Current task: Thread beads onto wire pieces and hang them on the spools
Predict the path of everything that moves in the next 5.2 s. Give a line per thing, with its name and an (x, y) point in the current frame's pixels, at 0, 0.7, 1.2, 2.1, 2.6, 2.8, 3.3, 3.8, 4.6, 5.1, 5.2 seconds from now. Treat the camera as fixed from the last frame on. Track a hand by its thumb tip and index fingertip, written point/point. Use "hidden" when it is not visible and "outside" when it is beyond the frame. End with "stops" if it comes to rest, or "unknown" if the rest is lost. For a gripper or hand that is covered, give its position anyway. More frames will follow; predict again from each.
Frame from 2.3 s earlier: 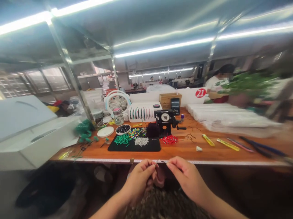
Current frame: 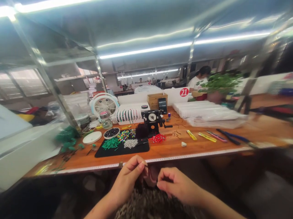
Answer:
thin wire piece with green beads: (152, 175) (151, 164) (156, 162) (152, 158) (158, 152) (159, 151) (160, 150) (159, 150) (161, 148) (158, 153) (159, 153)
left hand: (144, 161)/(144, 171) (152, 170)/(153, 163) (151, 162)/(150, 163) (150, 165)/(148, 167) (149, 169)/(147, 172) (147, 173)/(146, 174) (145, 176)/(144, 178) (150, 175)/(151, 176) (156, 174)/(152, 177) (161, 156)/(158, 159) (161, 158)/(159, 162)
right hand: (158, 183)/(162, 188) (153, 160)/(147, 154) (162, 155)/(165, 165) (150, 148)/(160, 156) (157, 141)/(165, 149) (159, 141)/(165, 148) (160, 140)/(166, 147) (158, 140)/(165, 148) (160, 137)/(166, 145) (156, 143)/(162, 151) (156, 142)/(163, 151)

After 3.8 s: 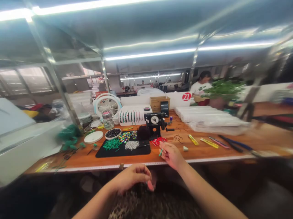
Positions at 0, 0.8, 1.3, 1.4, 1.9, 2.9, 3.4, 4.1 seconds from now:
thin wire piece with green beads: (161, 153) (163, 151) (160, 155) (161, 156) (164, 152) (161, 156) (162, 150) (162, 161)
left hand: (152, 178)/(152, 178) (157, 178)/(153, 180) (162, 159)/(160, 162) (163, 161)/(160, 165) (160, 178)/(158, 185) (165, 165)/(162, 164) (165, 173)/(160, 175) (164, 161)/(160, 164)
right hand: (160, 143)/(167, 152) (162, 140)/(168, 149) (158, 146)/(164, 155) (158, 145)/(165, 154) (162, 140)/(167, 149) (158, 146)/(164, 154) (161, 143)/(167, 152) (156, 150)/(162, 158)

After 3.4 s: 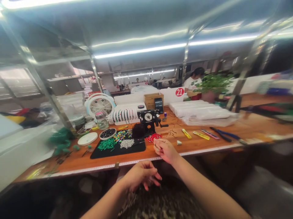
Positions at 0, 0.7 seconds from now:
thin wire piece with green beads: (155, 147) (155, 157)
left hand: (158, 169)/(154, 172) (157, 157)/(154, 160)
right hand: (154, 140)/(161, 148) (150, 147)/(156, 155)

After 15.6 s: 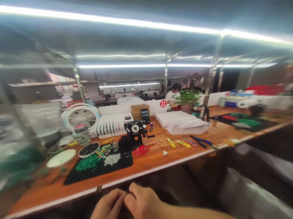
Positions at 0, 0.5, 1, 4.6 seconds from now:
left hand: (127, 197)/(124, 209) (105, 201)/(104, 217) (101, 194)/(100, 211) outside/(139, 212)
right hand: (129, 208)/(130, 206) (133, 216)/(131, 214) (149, 207)/(149, 208) unknown

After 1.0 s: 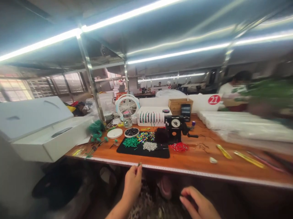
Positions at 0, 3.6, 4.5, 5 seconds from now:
left hand: (141, 163)/(140, 175) (171, 200)/(176, 194) (170, 186)/(167, 192) unknown

